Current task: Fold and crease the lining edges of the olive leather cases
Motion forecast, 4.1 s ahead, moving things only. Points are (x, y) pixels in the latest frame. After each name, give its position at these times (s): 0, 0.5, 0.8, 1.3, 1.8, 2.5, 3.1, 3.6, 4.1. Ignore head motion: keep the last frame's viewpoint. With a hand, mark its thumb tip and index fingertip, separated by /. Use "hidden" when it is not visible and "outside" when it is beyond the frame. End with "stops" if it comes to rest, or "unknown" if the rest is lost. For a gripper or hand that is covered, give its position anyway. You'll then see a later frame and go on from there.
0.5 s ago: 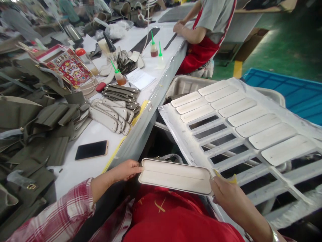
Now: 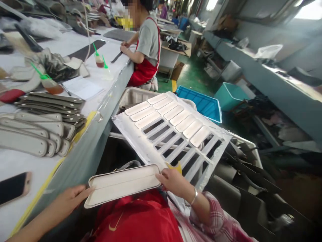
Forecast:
olive leather case with cream lining: (124, 185) (120, 186) (119, 184) (119, 186) stops
yellow plastic scraper: (175, 169) (176, 170) (174, 169) (174, 169) (174, 168) (174, 167) (178, 183) stops
right hand: (157, 174)/(162, 183) (160, 182)/(161, 183) (159, 176)/(160, 179) (157, 177)/(159, 181) unknown

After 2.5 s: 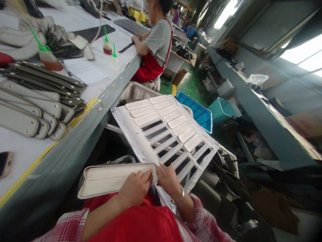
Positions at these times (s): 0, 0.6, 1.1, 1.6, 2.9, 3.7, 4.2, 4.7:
olive leather case with cream lining: (118, 179) (116, 179) (116, 178) (116, 180) (122, 179) (124, 184) stops
yellow plastic scraper: (171, 167) (170, 181) stops
right hand: (158, 168)/(158, 176) (156, 167)/(156, 173) (156, 169)/(156, 171) (153, 172)/(157, 173) (155, 172)/(160, 175) (153, 170)/(149, 170) (151, 165)/(152, 168) (149, 168)/(145, 167)

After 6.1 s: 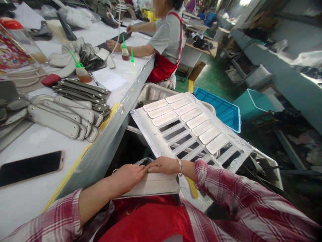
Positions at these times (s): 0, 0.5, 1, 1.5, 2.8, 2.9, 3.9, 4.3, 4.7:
olive leather case with cream lining: (146, 183) (144, 183) (142, 184) (141, 184) (139, 183) (139, 184) (151, 180) (149, 180) (147, 182)
left hand: (139, 175)/(149, 170) (127, 174)/(135, 172) (124, 174)/(133, 172) (122, 177)/(132, 172) (115, 178)/(122, 175) (114, 179)/(122, 174) (127, 181)/(132, 175) (120, 181)/(121, 159) (119, 182)/(117, 158)
right hand: (150, 171)/(144, 172) (147, 170)/(142, 170) (144, 172)/(140, 172) (137, 172)/(133, 172) (120, 172)/(122, 177) (120, 172)/(122, 177) (165, 170)/(159, 170) (157, 169)/(151, 169) (129, 173)/(130, 175)

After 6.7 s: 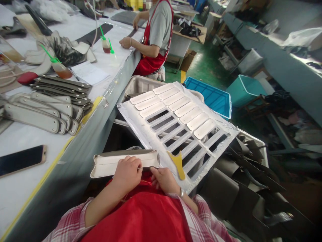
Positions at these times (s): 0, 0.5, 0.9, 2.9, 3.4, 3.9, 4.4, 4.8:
olive leather case with cream lining: (126, 163) (125, 162) (127, 160) (121, 156) (120, 156) (118, 156) (117, 153) (113, 153)
left hand: (140, 167)/(140, 170) (135, 167)/(138, 158) (118, 171)/(117, 172) (112, 163)/(111, 167) (101, 169)/(101, 163) (90, 168)/(90, 171) (89, 164)/(89, 168) (82, 166)/(83, 170)
right hand: (151, 167)/(153, 180) (149, 165)/(145, 173) (148, 164)/(144, 172) (120, 162)/(119, 172) (116, 161)/(114, 173) (111, 162)/(108, 173) (104, 162)/(99, 172) (94, 161)/(91, 174)

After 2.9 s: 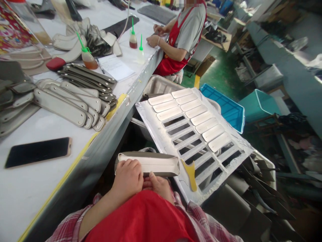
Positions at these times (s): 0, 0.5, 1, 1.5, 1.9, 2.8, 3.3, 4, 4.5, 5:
olive leather case with cream lining: (148, 164) (148, 165) (147, 165) (145, 161) (143, 161) (152, 164) (156, 172) (150, 172) (158, 173) (157, 175)
yellow plastic scraper: (190, 173) (190, 173) (190, 173) (190, 173) (190, 173) (190, 173) (190, 173) (190, 169) (193, 169) (183, 172)
left hand: (140, 171)/(139, 175) (129, 176)/(130, 169) (120, 173)/(119, 177) (119, 169)/(118, 173) (112, 171)/(113, 174) (121, 173)/(121, 176) (153, 181)/(155, 164) (168, 182)/(169, 161) (174, 188)/(178, 162) (181, 171)/(184, 163)
right hand: (148, 171)/(145, 181) (144, 169)/(140, 180) (139, 169)/(134, 180) (131, 167)/(125, 178) (123, 166)/(119, 180) (144, 169)/(138, 179) (181, 181)/(175, 189) (194, 180)/(199, 175) (199, 175)/(195, 170) (192, 164)/(190, 168)

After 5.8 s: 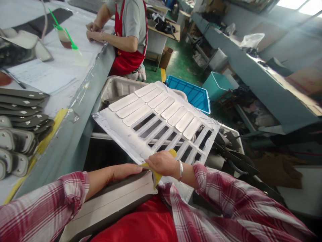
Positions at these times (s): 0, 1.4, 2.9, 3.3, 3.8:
yellow plastic scraper: (157, 171) (155, 173) (162, 164) (170, 180) (163, 185)
left hand: (142, 168)/(151, 174) (143, 171)/(145, 176) (142, 194)/(137, 170) (155, 195)/(149, 166) (155, 193)/(154, 167)
right hand: (147, 161)/(153, 165) (138, 167)/(145, 167) (160, 161)/(165, 163) (167, 181)/(171, 185) (164, 192)/(163, 185)

